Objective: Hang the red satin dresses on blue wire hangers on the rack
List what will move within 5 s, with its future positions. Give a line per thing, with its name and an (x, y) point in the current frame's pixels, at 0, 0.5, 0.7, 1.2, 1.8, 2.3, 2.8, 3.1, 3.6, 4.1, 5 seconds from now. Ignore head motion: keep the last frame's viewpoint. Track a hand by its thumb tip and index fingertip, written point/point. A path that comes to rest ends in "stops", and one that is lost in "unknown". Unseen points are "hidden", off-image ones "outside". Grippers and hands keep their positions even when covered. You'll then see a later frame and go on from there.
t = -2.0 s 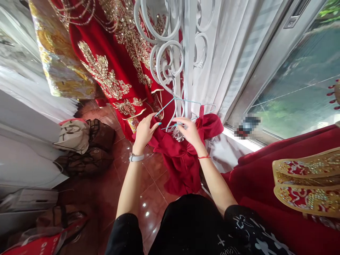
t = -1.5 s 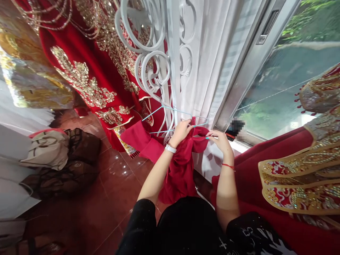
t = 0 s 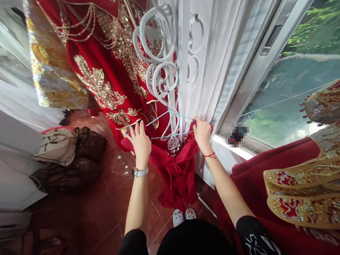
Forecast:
red satin dress: (175, 168) (172, 166) (173, 163) (179, 163) (181, 173) (182, 173) (177, 170) (173, 175) (176, 177) (173, 172) (177, 170)
blue wire hanger: (169, 123) (169, 124) (169, 126) (175, 123) (181, 121) (172, 124) (167, 125) (164, 121) (164, 120) (168, 123) (171, 123)
left hand: (143, 136)/(142, 121) (137, 135)/(136, 124) (133, 132)/(133, 123) (135, 131)/(136, 124) (146, 144)/(150, 139) (141, 145)/(141, 137) (137, 144)/(133, 131) (138, 157)/(141, 153) (143, 159)/(143, 164) (130, 126)/(133, 128) (144, 164)/(148, 158)
right hand: (196, 123)/(192, 121) (198, 118)/(193, 119) (204, 117)/(198, 117) (216, 131)/(212, 132) (217, 141)/(213, 144) (215, 133)/(216, 128) (192, 123)/(191, 123) (186, 131)/(186, 132) (187, 124)/(183, 125) (196, 120)/(191, 118) (187, 126)/(179, 120)

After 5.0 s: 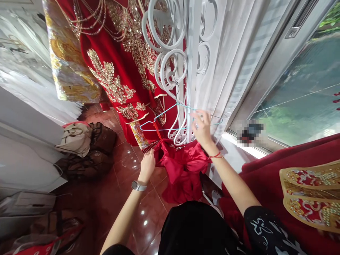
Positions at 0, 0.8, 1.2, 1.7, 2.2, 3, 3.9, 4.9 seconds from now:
red satin dress: (183, 166) (181, 164) (181, 166) (184, 164) (187, 164) (186, 162) (182, 162) (190, 159)
right hand: (195, 121)/(187, 114) (161, 134)/(159, 133) (182, 136)/(178, 133) (218, 149)/(218, 150) (226, 130)/(227, 127) (169, 131)/(163, 125) (161, 134)/(158, 135) (214, 117)/(212, 122)

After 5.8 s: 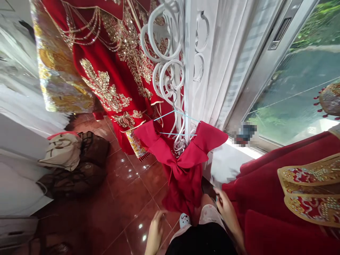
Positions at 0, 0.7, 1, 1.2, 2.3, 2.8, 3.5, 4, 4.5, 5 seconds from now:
red satin dress: (181, 170) (184, 165) (183, 165) (183, 166) (183, 158) (183, 176) (191, 178) (194, 179) (190, 174) (184, 170)
blue wire hanger: (175, 123) (172, 124) (172, 122) (173, 123) (177, 121) (191, 115) (171, 125) (171, 125) (172, 123) (178, 119)
left hand: (165, 228)/(167, 225) (149, 131)/(146, 125) (148, 134)/(146, 126) (149, 135)/(146, 129) (129, 140)/(128, 133) (150, 153)/(150, 146) (172, 147)/(179, 137) (177, 149)/(183, 137) (164, 163)/(165, 159) (150, 156)/(132, 152)
right hand: (219, 209)/(213, 201) (202, 128)/(199, 121) (200, 125)/(201, 119) (202, 125)/(201, 119) (218, 119)/(213, 117) (225, 139)/(222, 143) (219, 142)/(216, 141) (205, 141)/(203, 135) (203, 133)/(200, 128) (206, 119)/(209, 121)

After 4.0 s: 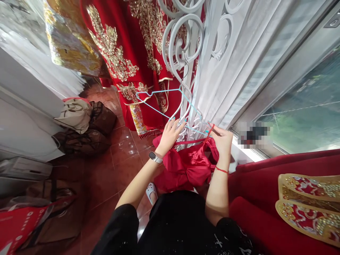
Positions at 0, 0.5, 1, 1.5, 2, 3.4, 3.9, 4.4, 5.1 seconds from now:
red satin dress: (186, 166) (183, 160) (179, 156) (179, 155) (179, 153) (179, 154) (180, 153) (185, 154) (182, 152)
blue wire hanger: (175, 108) (177, 106) (185, 104) (187, 105) (187, 105) (184, 105) (183, 103) (185, 107) (182, 107)
left hand: (176, 133)/(185, 122) (161, 143)/(162, 140) (148, 133)/(132, 125) (158, 115)/(148, 96) (155, 116)/(142, 96) (152, 117)/(158, 108) (154, 115)/(158, 112) stops
right hand: (207, 130)/(206, 124) (207, 121)/(204, 115) (214, 106)/(217, 110) (216, 103)/(217, 103) (154, 120)/(154, 122) (205, 148)/(206, 146) (207, 143)/(207, 146) (233, 116)/(232, 114) (213, 104)/(210, 106)

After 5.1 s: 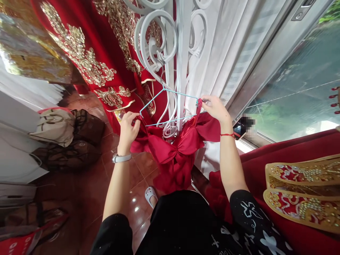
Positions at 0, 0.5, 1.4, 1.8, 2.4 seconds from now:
left hand: (138, 120)/(142, 117) (138, 136)/(127, 122) (136, 121)/(136, 117) (147, 119)/(145, 107) (194, 114)/(202, 104)
right hand: (199, 103)/(197, 104) (147, 124)/(142, 117) (143, 125)/(143, 127) (175, 122)/(166, 119) (208, 132)/(205, 128)

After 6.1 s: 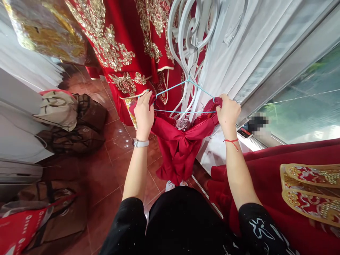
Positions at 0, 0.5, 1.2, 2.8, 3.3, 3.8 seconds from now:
red satin dress: (181, 142) (184, 140) (178, 149) (177, 155) stops
blue wire hanger: (187, 98) (190, 99) (189, 103) (164, 104) (160, 99) (172, 103)
left hand: (151, 106)/(154, 92) (145, 102)/(150, 94) (137, 123)/(140, 115) (145, 138)/(148, 135) (147, 139)/(150, 140) (146, 138)/(148, 133)

